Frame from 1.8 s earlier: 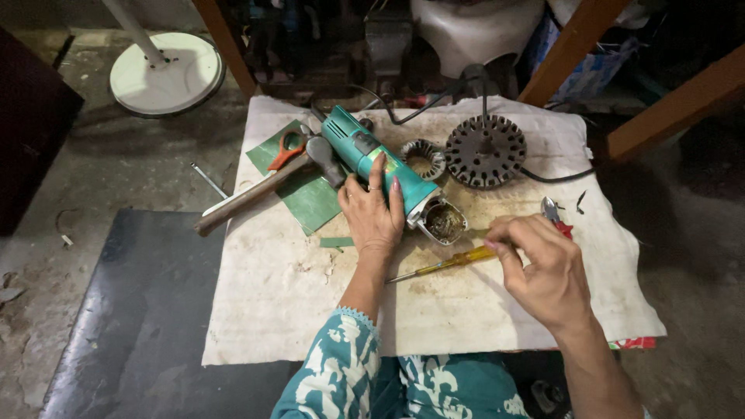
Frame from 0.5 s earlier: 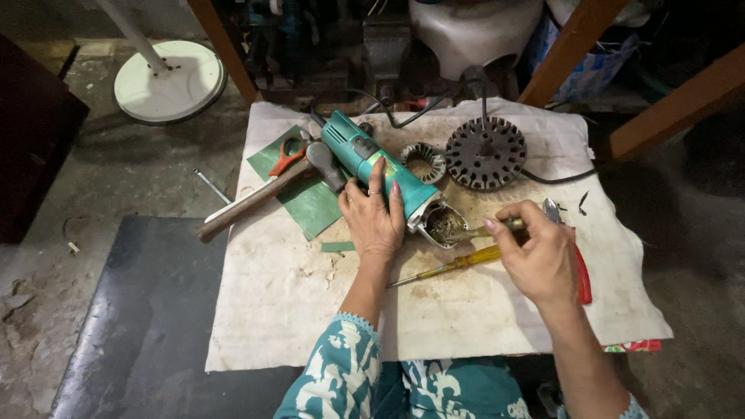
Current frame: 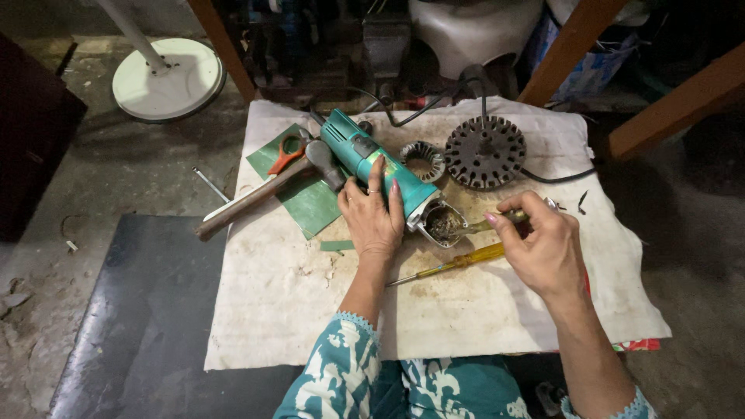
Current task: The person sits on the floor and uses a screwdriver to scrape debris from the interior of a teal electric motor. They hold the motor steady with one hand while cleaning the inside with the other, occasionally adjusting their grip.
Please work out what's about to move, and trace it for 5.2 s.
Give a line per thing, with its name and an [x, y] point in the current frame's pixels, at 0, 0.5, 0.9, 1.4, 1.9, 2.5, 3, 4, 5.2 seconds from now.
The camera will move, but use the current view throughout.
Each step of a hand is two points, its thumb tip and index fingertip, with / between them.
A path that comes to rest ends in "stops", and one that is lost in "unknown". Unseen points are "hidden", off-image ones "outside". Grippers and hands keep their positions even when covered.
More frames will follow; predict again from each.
small translucent yellow-green screwdriver: [484, 225] [485, 218] [480, 235] [469, 247] [470, 250] [482, 242] stops
right hand: [494, 216]/[504, 209] [495, 224]/[503, 218] [483, 247]/[489, 244] [473, 266]/[478, 267] [482, 279]/[478, 274] [496, 269]/[500, 263] [488, 261]/[498, 254] [492, 258]/[503, 254] [485, 255]/[499, 252]

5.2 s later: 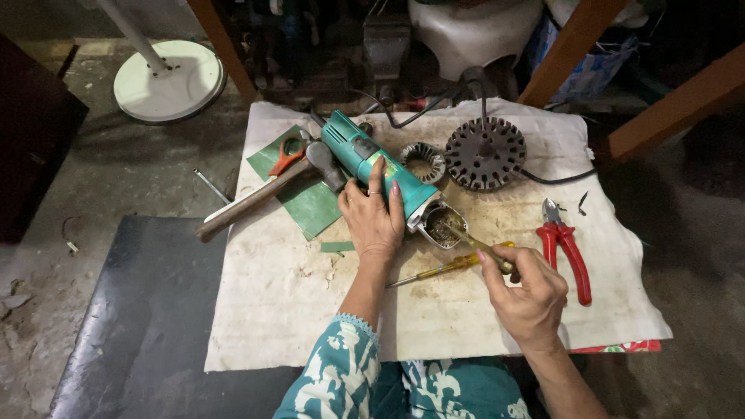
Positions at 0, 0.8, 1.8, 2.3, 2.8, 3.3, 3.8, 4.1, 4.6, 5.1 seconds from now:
small translucent yellow-green screwdriver: [481, 247] [482, 242] [489, 217] [478, 231] [481, 234] [480, 241] [482, 238] [479, 230] [473, 241] [472, 235]
right hand: [484, 256]/[498, 253] [490, 252]/[502, 249] [505, 225]/[513, 196] [492, 237]/[491, 231] [494, 244]/[492, 233] [493, 252]/[494, 241] [496, 244]/[495, 239] [493, 234]/[490, 230] [484, 249]/[489, 244] [478, 243]/[483, 235]

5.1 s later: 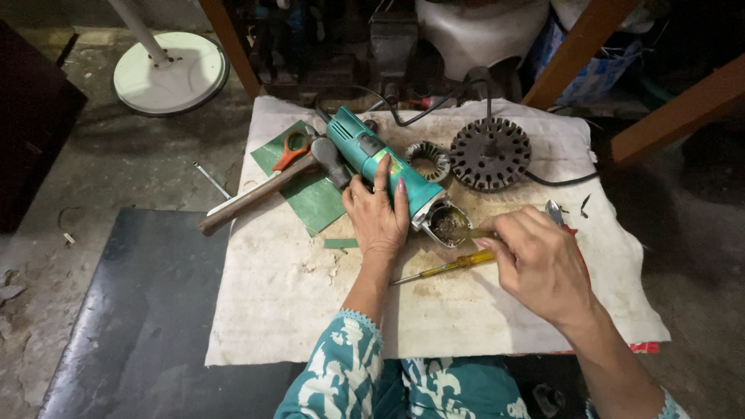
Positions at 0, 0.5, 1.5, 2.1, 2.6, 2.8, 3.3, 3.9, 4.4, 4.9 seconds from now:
small translucent yellow-green screwdriver: [478, 233] [493, 214] [479, 201] [482, 203] [484, 202] [483, 207] [486, 208] [488, 211] [484, 216] [485, 218]
right hand: [485, 241]/[490, 233] [521, 216]/[517, 207] [502, 194]/[496, 189] [504, 194]/[499, 187] [503, 193]/[502, 185] [501, 201]/[498, 194] [503, 204]/[502, 200] [512, 215]/[508, 199] [507, 224]/[500, 208] [511, 227]/[504, 220]

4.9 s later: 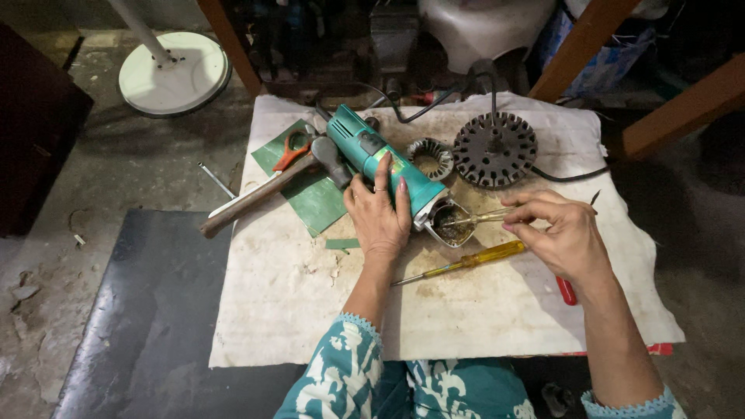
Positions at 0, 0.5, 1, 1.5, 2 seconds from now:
small translucent yellow-green screwdriver: [489, 216] [496, 213] [499, 212] [489, 239] [478, 249]
right hand: [515, 225]/[508, 218] [529, 220]/[526, 214] [528, 209]/[524, 196] [507, 238]/[513, 239] [490, 260]/[497, 257]

